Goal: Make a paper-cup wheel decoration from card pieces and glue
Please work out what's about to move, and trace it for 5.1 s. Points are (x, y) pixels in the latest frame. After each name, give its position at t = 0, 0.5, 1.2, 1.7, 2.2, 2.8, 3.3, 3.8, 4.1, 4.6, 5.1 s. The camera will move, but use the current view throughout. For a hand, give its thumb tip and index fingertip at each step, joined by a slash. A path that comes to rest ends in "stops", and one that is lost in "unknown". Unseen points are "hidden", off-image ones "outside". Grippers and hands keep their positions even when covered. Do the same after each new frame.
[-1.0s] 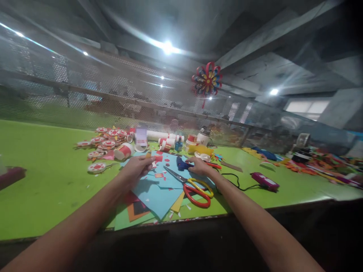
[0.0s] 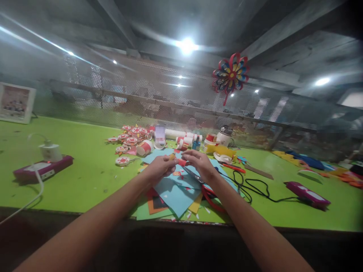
yellow card strip: (172, 157) (178, 164) (187, 164) (185, 167) (185, 165) (185, 161) (182, 165) (189, 157) (187, 162) (183, 166) (182, 167)
red and white cut paper-cup wheel: (180, 161) (183, 170) (179, 173) (176, 175) (179, 174) (178, 172) (177, 173) (177, 168) (176, 171) stops
left hand: (181, 162)/(175, 168) (182, 173)/(181, 176) (181, 168)/(181, 172) (181, 171)/(179, 174) (183, 172)/(180, 175) (183, 168)/(180, 171) (181, 167)/(179, 171) (178, 163)/(179, 167) (180, 164)/(181, 169) (181, 166)/(180, 172) (180, 166)/(177, 172)
right hand: (184, 156)/(182, 155) (180, 159)/(182, 161) (194, 155)/(196, 157) (190, 157)/(193, 159) (189, 157)/(192, 158) (189, 156)/(189, 161) (187, 160)/(188, 164) (189, 158)/(189, 161) (189, 161)/(188, 161) (186, 162)/(186, 165) (185, 163)/(186, 166)

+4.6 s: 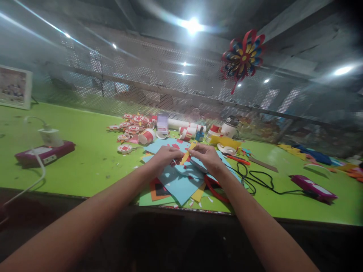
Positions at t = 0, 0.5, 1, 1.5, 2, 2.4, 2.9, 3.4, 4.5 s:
yellow card strip: (187, 155) (185, 156) (185, 157) (181, 148) (184, 146) (182, 146) stops
left hand: (185, 155)/(183, 161) (184, 155)/(180, 161) (185, 155)/(181, 161) (180, 146)/(178, 154) (182, 145)/(178, 154) (181, 144)/(175, 154) (181, 144)/(177, 153) (183, 145)/(179, 153) (182, 144)/(180, 149)
right hand: (190, 151)/(190, 154) (189, 152)/(190, 155) (188, 153)/(190, 158) (191, 146)/(192, 155) (182, 155)/(183, 160) (180, 157)/(181, 162) (180, 155)/(181, 162) (180, 155)/(182, 162) (184, 149)/(181, 161)

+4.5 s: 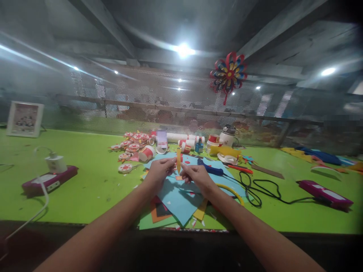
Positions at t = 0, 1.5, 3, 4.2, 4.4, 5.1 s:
yellow card strip: (179, 161) (182, 162) (180, 163) (186, 169) stops
left hand: (179, 159)/(178, 165) (181, 162)/(180, 169) (182, 165)/(181, 169) (186, 172)/(183, 175) (185, 170)/(183, 173) (185, 168)/(184, 172)
right hand: (181, 164)/(181, 176) (180, 168)/(184, 179) (178, 172)/(180, 181) (186, 165)/(189, 170) (189, 159)/(190, 170) (186, 166)/(187, 171)

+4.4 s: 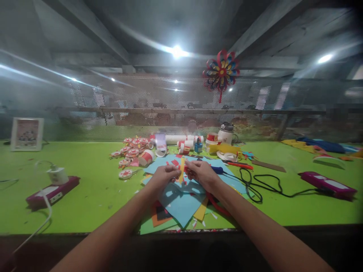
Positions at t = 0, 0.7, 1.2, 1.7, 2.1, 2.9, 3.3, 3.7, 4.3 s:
yellow card strip: (182, 169) (181, 169) (181, 169) (180, 169) (181, 170) (186, 165) (188, 163) (186, 169) (186, 167)
red and white cut paper-cup wheel: (180, 177) (179, 176) (179, 175) (179, 175) (178, 175) (171, 170) (171, 170) (171, 170) (175, 167)
left hand: (182, 172)/(181, 175) (183, 169)/(182, 174) (181, 168)/(182, 174) (178, 167)/(180, 171) (180, 167)/(179, 170) (161, 155)/(162, 158) (144, 151)/(143, 152) (168, 161)/(166, 161) (169, 165)/(165, 167)
right hand: (186, 161)/(188, 171) (183, 168)/(184, 172) (182, 169)/(184, 172) (182, 171)/(182, 173) (181, 171)/(182, 175) (186, 165)/(190, 172) (188, 163)/(193, 168) (186, 166)/(192, 170) (187, 166)/(191, 169)

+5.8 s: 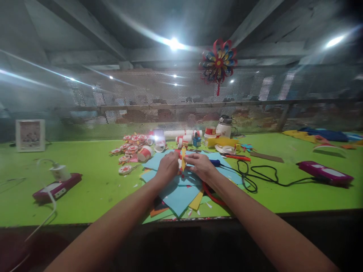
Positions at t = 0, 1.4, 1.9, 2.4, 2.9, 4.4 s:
left hand: (176, 160)/(178, 160) (177, 163)/(175, 160) (183, 164)/(184, 159) (180, 165)/(184, 159) (176, 165)/(178, 160) (184, 163)/(183, 163)
right hand: (183, 158)/(187, 159) (187, 154)/(188, 155) (183, 159)/(187, 161) (188, 152)/(190, 154) (186, 155)/(187, 157) (185, 158)/(186, 158)

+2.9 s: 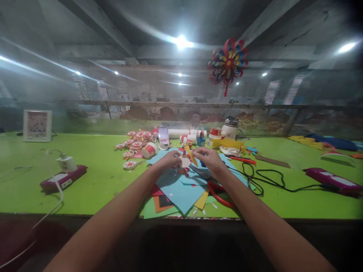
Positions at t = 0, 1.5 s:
left hand: (182, 164)/(184, 158) (190, 162)/(189, 162)

